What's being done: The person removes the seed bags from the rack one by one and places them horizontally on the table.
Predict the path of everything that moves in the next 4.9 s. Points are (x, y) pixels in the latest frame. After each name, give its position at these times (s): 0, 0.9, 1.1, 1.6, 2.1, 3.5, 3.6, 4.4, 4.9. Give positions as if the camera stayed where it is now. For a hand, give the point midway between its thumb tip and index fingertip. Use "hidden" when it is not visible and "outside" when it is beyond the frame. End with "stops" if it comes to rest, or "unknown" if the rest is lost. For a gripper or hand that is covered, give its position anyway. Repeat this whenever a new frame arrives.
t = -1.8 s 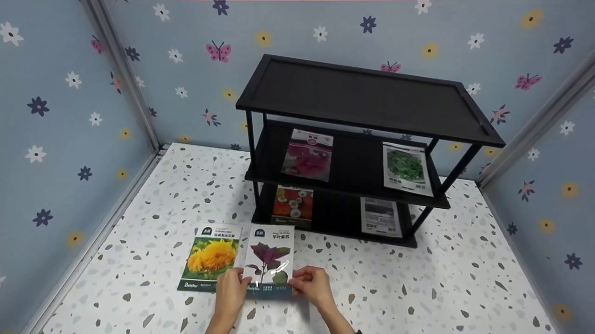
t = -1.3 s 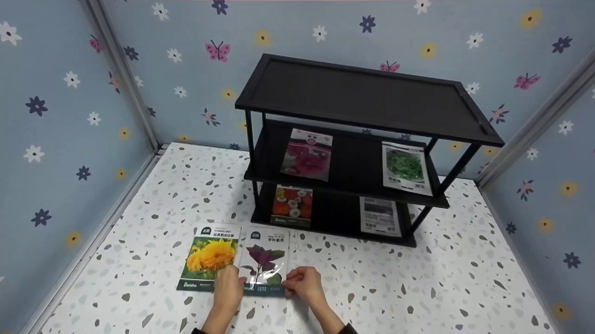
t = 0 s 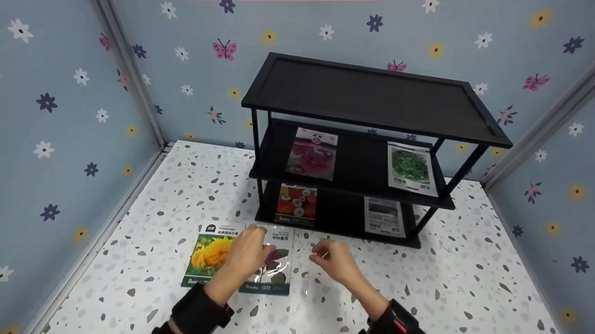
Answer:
pink flower seed packet: (312, 154) (314, 153) (315, 153) (317, 155) (324, 157) (335, 234) (334, 240) (337, 247) (334, 246)
left hand: (264, 239) (299, 157) (302, 152) (297, 151) (297, 158) (305, 248) (305, 254) (312, 261) (317, 268)
right hand: (305, 250) (328, 161) (325, 156) (329, 153) (341, 159) (353, 249) (352, 253) (350, 265) (344, 265)

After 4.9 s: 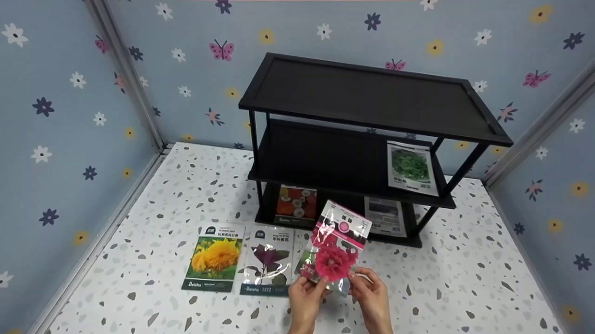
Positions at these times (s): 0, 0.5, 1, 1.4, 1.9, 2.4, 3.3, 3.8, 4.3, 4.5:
pink flower seed packet: (335, 247) (337, 259) (331, 272) (334, 251) (323, 250) (329, 263) (332, 250) (334, 261) (333, 266) (329, 270)
left hand: (318, 270) (312, 272) (304, 277) (314, 264) (314, 262) (312, 264) (314, 267) (311, 271) (308, 272) (305, 274)
right hand: (345, 266) (359, 258) (363, 266) (361, 258) (349, 261) (362, 261) (354, 265) (353, 271) (353, 275) (350, 279)

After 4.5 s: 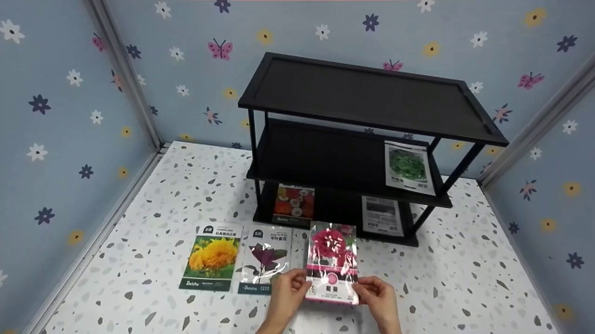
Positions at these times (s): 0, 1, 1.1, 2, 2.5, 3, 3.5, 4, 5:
pink flower seed packet: (332, 263) (321, 268) (322, 268) (331, 268) stops
white seed packet with green leaves: (409, 168) (409, 168) (409, 168) (409, 168) (409, 168) (409, 168) (408, 166) (406, 166) (394, 175)
left hand: (303, 272) (291, 281) (291, 279) (298, 273) (323, 241) (368, 196) (386, 164) (386, 166) (363, 169)
right hand: (348, 278) (335, 283) (334, 282) (339, 273) (362, 251) (405, 192) (418, 170) (417, 171) (405, 180)

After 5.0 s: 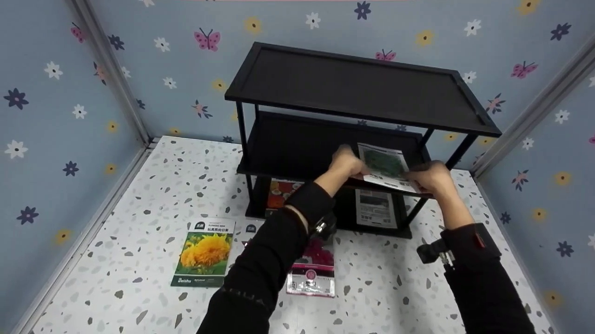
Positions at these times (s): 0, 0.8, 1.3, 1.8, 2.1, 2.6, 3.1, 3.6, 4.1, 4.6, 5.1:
white seed packet with green leaves: (387, 168) (356, 197) (342, 227) (333, 248) (333, 246) (328, 240) (327, 242) (330, 259) (327, 250) (320, 236) (315, 236)
left hand: (356, 162) (323, 205) (308, 241) (301, 260) (302, 256) (314, 261) (312, 264) (302, 272) (296, 259) (313, 255) (311, 253)
right hand: (398, 172) (373, 205) (362, 236) (351, 253) (351, 253) (342, 250) (339, 251) (359, 243) (359, 245) (351, 248) (343, 251)

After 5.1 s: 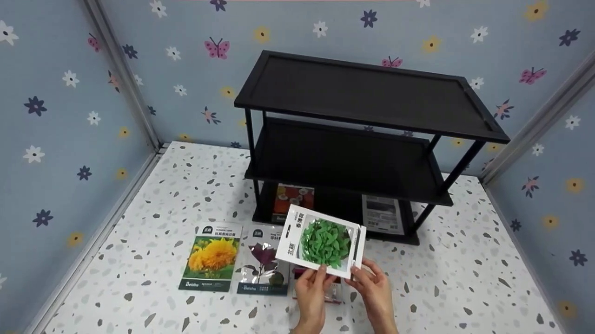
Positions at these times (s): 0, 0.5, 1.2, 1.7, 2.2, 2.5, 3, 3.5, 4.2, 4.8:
white seed packet with green leaves: (322, 241) (334, 255) (340, 245) (343, 244) (359, 259) (369, 265) (374, 271) (374, 272) (365, 268) (365, 268)
left hand: (318, 258) (314, 266) (309, 258) (313, 265) (331, 276) (341, 282) (343, 288) (341, 289) (317, 267) (287, 225)
right hand: (349, 257) (363, 255) (361, 259) (361, 265) (374, 278) (384, 285) (387, 291) (388, 294) (363, 266) (328, 228)

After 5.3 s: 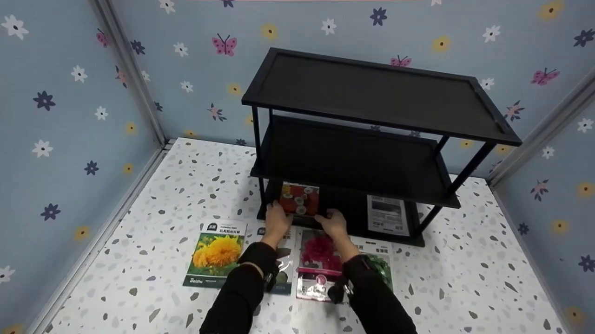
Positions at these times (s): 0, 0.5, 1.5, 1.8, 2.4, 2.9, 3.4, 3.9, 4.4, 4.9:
orange and white daisy seed packet: (298, 201) (300, 202) (319, 207) (330, 216) (357, 253) (395, 269) (419, 275) (429, 284) stops
left hand: (277, 203) (284, 202) (294, 208) (304, 217) (333, 259) (368, 272) (386, 282) (403, 290) (401, 287) (388, 266)
right hand: (316, 208) (314, 206) (334, 211) (346, 224) (374, 265) (412, 282) (439, 291) (449, 299) (447, 302) (433, 273)

